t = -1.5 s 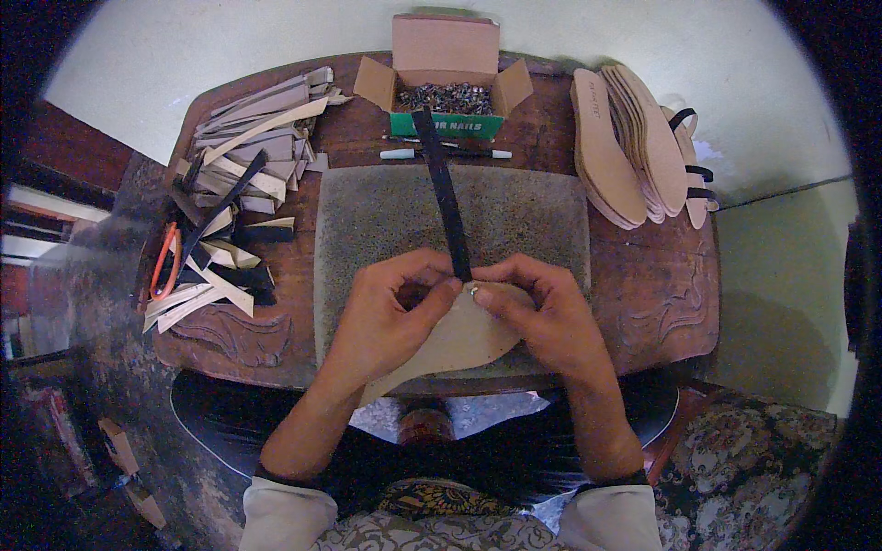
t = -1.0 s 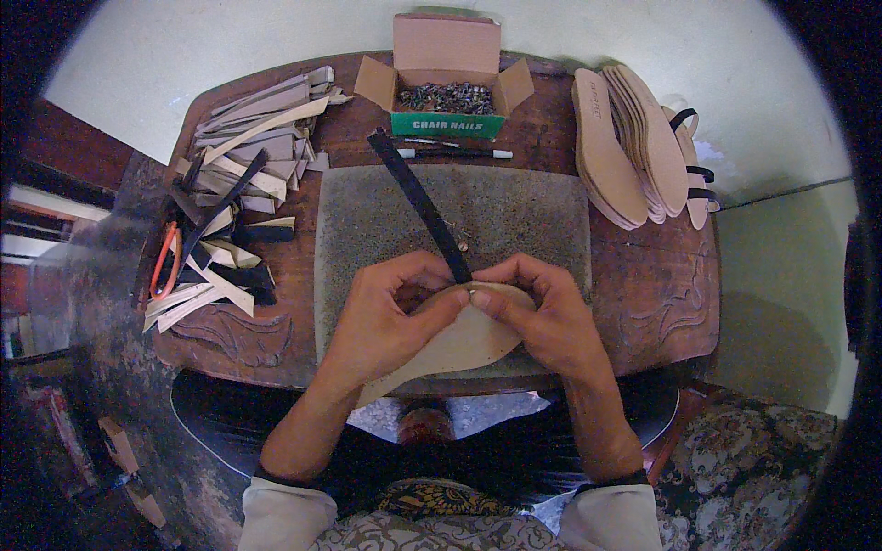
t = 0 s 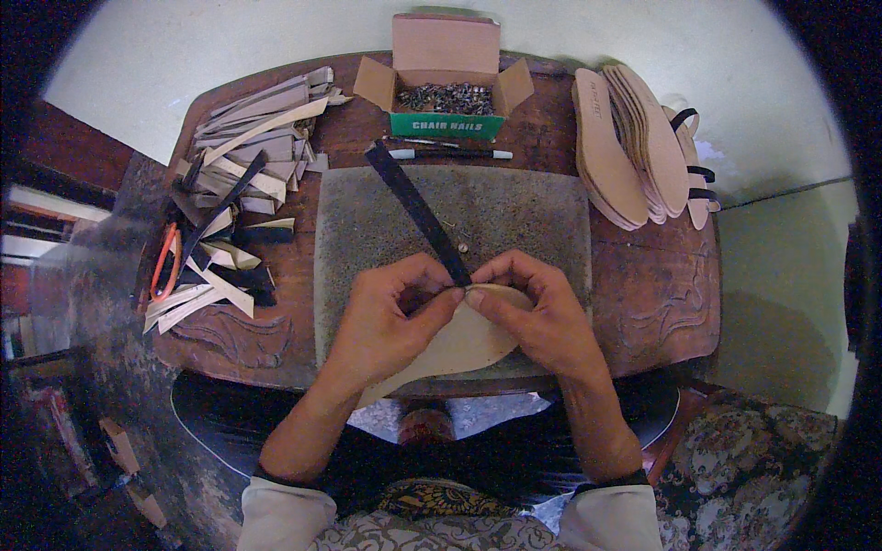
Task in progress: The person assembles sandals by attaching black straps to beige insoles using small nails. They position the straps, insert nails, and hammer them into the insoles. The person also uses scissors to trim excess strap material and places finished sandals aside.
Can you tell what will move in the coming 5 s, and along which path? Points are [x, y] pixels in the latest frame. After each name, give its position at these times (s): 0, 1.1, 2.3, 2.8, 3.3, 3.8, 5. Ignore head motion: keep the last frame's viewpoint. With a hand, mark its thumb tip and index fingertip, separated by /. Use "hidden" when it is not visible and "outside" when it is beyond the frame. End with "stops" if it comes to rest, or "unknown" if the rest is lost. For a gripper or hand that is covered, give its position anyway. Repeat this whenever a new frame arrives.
beige insole: [444, 343] [446, 343] [443, 343] [448, 345] [445, 343] [460, 352] [478, 361]
narrow black strap: [420, 212] [429, 219] [431, 213] [430, 201] [369, 199] [538, 290] [466, 286]
small round-headed nail: [467, 291] hidden [465, 292] [458, 282] [449, 270] hidden hidden
left hand: [455, 298]/[450, 294] [455, 294]/[449, 289] [457, 297]/[451, 284] [462, 298]/[446, 293] [452, 295]/[442, 272] [457, 311]/[446, 257] [411, 320]/[424, 294]
right hand: [473, 299]/[475, 285] [473, 298]/[475, 284] [478, 305]/[476, 286] [481, 309]/[482, 277] [503, 279]/[521, 227] [510, 308]/[517, 282] [510, 281]/[511, 250]

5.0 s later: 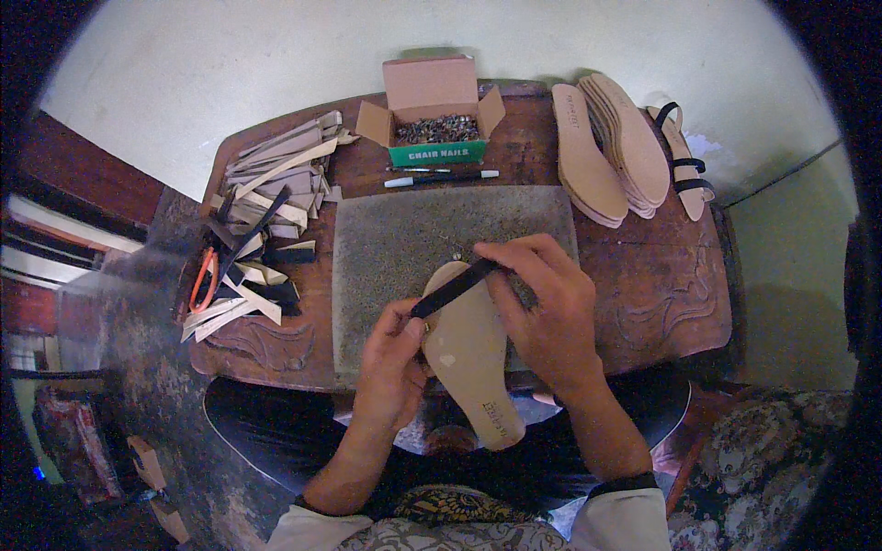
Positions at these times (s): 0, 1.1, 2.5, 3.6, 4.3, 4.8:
beige insole: [471, 353] [478, 360] [484, 358] [498, 346] [476, 331] [473, 320]
narrow black strap: [456, 287] [454, 337] [457, 339] [465, 338] [427, 326] [426, 318]
left hand: [411, 319]/[425, 299] [429, 325]/[425, 308] [444, 323]/[448, 308] [449, 329]/[455, 315] [420, 314]/[424, 303] [415, 308]/[422, 301]
right hand: [494, 279]/[489, 250] [469, 306]/[467, 288] [471, 306]/[468, 295] [473, 309]/[466, 299] [486, 239]/[490, 226] [470, 247]/[475, 239]

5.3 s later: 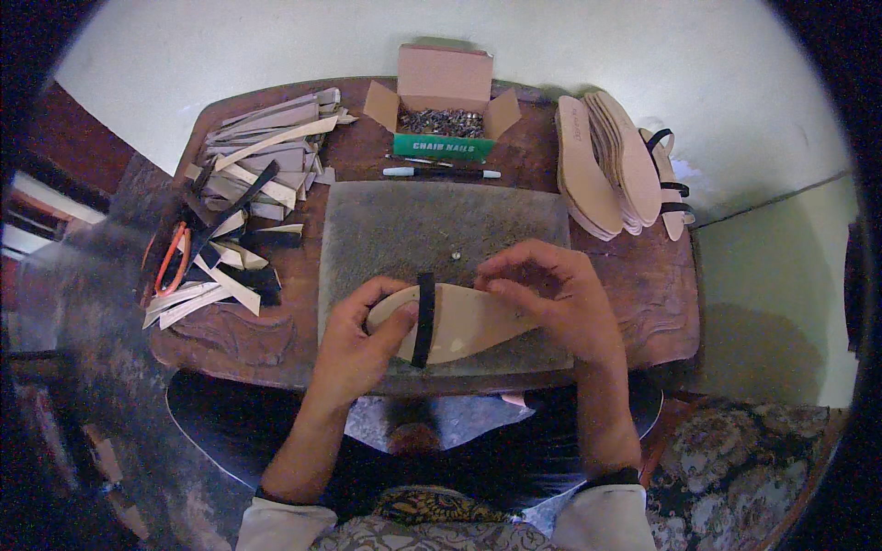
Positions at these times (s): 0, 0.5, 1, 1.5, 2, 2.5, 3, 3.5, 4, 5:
small round-headed nail: [456, 255] [456, 255] [456, 255] [456, 255] [485, 241] [455, 291] [438, 280] hidden hidden hidden
right hand: [492, 287]/[486, 273] [480, 289]/[476, 276] [457, 312]/[451, 297] [483, 255]/[481, 239] [493, 249]/[497, 239] [467, 301]/[465, 283] [447, 289]/[446, 273] [446, 287]/[443, 275] [456, 310]/[450, 294] [445, 305]/[444, 276]

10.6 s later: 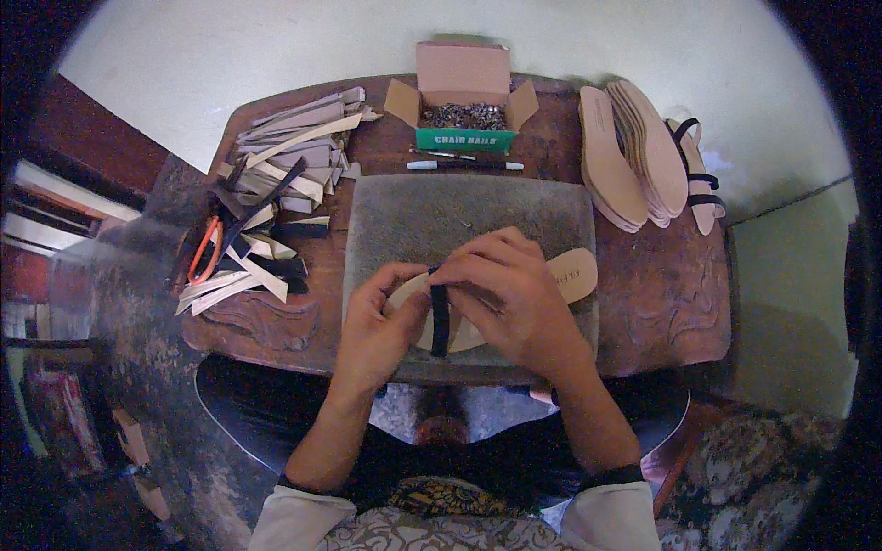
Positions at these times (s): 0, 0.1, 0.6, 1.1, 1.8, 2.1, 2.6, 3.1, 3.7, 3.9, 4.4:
beige insole: [475, 317] [476, 314] [482, 298] [485, 307] [490, 288] [451, 295] stops
narrow black strap: [440, 315] [434, 310] [432, 309] [429, 316] [447, 290] [407, 294] stops
dark cobbler's hammer: [227, 201] [227, 201] [227, 201] [227, 201] [227, 201] [227, 201] [227, 201] [234, 210] [185, 202] [178, 203] [173, 218]
left hand: [427, 290]/[428, 274] [425, 290]/[427, 272] [419, 283]/[420, 259] [422, 286]/[424, 265] [398, 298]/[393, 272] [282, 294]/[284, 286] [231, 294]/[233, 289] [211, 249]/[198, 229] [169, 239]/[158, 232] [166, 234]/[154, 230] [167, 251]/[156, 248]
right hand: [456, 300]/[444, 275] [463, 296]/[450, 265] [506, 328]/[490, 263] [508, 341]/[493, 275] [518, 320]/[507, 258] [355, 334]/[353, 312] [287, 287]/[287, 262] [243, 202]/[255, 187] [202, 245]/[228, 242] [208, 233]/[230, 225] [217, 241]/[228, 234]

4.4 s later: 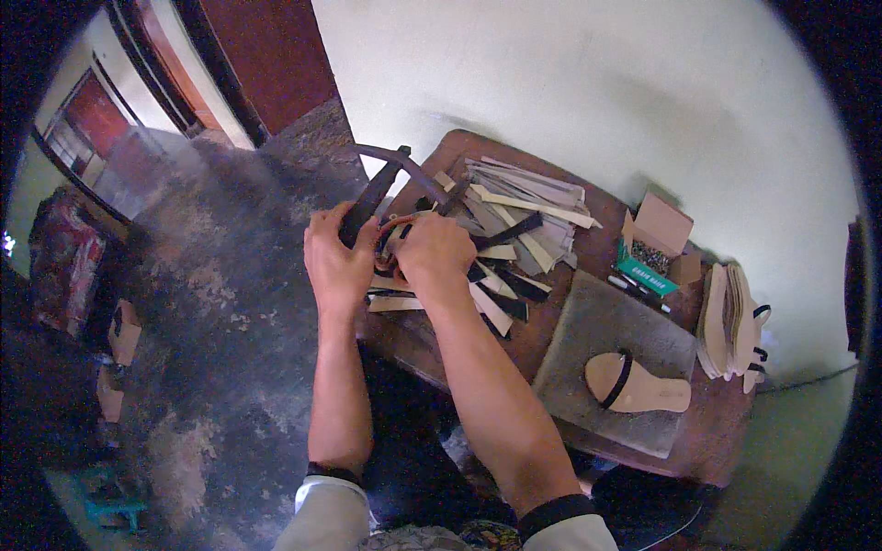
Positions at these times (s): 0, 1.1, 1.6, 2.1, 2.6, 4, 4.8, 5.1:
beige insole: [635, 387] [635, 387] [635, 387] [635, 387] [635, 387] [628, 388] [617, 399] [613, 399]
narrow black strap: [620, 380] [620, 380] [620, 380] [620, 380] [620, 380] [602, 375] [591, 395] [587, 396]
tapered black strap with beige backing: [491, 241] [491, 241] [491, 241] [491, 241] [467, 240] [670, 393] [675, 317] [678, 317]
orange-handled scissors: [402, 237] [548, 199] [543, 201] [545, 192] stops
dark cobbler's hammer: [376, 191] [485, 127] [492, 160] [487, 163] [489, 156] stops
left hand: [371, 222]/[352, 209] [472, 144]/[462, 132] [486, 169]/[485, 155] [487, 166]/[485, 152] [446, 272]/[441, 251] [588, 362]/[598, 342] [582, 389]/[596, 360] [585, 384]/[591, 370]
right hand: [412, 242]/[422, 241] [566, 216]/[573, 204] [557, 215]/[561, 204] [548, 211]/[547, 199] [502, 237]/[489, 227] [676, 377]/[673, 355] [657, 349]/[656, 338] [655, 345]/[653, 335]

